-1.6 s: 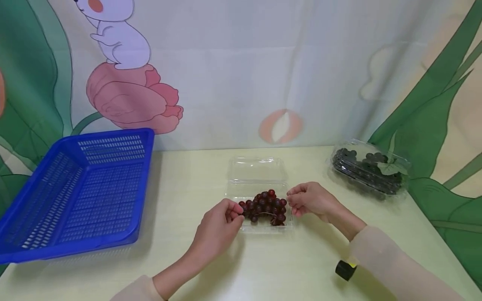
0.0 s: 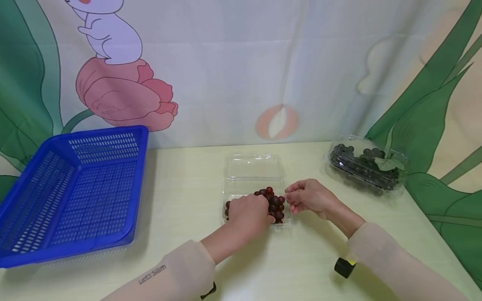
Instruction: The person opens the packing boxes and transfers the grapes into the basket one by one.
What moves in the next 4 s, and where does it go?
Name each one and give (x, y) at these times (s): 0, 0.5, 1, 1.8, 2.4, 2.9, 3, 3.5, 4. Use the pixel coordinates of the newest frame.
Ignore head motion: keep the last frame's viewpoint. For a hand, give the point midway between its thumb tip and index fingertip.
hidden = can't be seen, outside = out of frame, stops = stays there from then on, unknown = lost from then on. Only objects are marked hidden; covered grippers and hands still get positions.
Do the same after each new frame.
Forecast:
bunch of red grapes: (267, 205) (266, 206) (268, 207) (270, 208) (258, 207) (251, 200) (250, 200) (245, 189) (240, 181)
left hand: (260, 214) (258, 212) (258, 205) (259, 195) (256, 181) (247, 171) (245, 170) (237, 161) (231, 152)

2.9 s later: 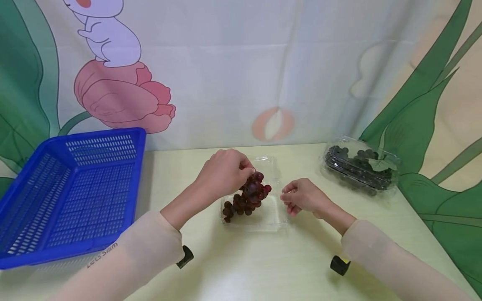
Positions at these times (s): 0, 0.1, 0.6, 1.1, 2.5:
bunch of red grapes: (248, 197) (247, 197) (243, 186) (238, 178) (202, 153)
left hand: (244, 172) (242, 170) (235, 161) (229, 153) (195, 127)

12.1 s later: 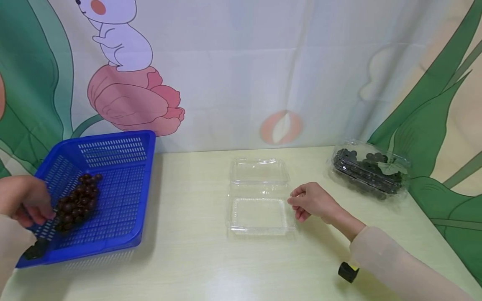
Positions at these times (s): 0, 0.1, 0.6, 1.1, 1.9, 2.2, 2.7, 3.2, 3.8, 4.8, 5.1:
open clear plastic clamshell box: (259, 196) (259, 196) (259, 197) (259, 196) (259, 196) (260, 196) (259, 196) (248, 194) (227, 192) (198, 187) (194, 186)
right hand: (278, 196) (278, 196) (278, 195) (278, 195) (279, 194) (281, 193) (278, 194) (266, 193) (248, 190) (221, 186) (218, 184)

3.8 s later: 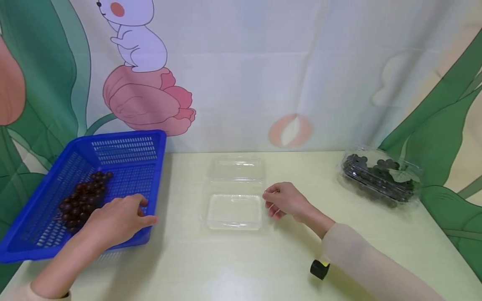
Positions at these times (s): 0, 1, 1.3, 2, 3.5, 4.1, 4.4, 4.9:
open clear plastic clamshell box: (236, 193) (206, 187) (203, 186) (197, 186) (192, 186) stops
right hand: (256, 192) (229, 187) (226, 186) (219, 184) (226, 180) (244, 175) (255, 175) (275, 171)

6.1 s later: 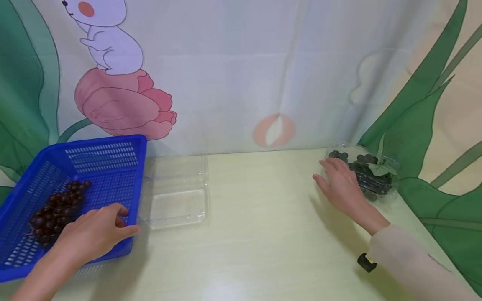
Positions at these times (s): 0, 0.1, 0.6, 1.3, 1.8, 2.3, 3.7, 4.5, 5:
closed clear box of black grapes: (362, 173) (362, 173) (362, 173) (362, 173) (362, 173) (361, 172) (329, 176) (305, 187) (294, 196)
right hand: (303, 167) (308, 167) (330, 163) (357, 165) (363, 171) (366, 173) (341, 174) (321, 186) (312, 193)

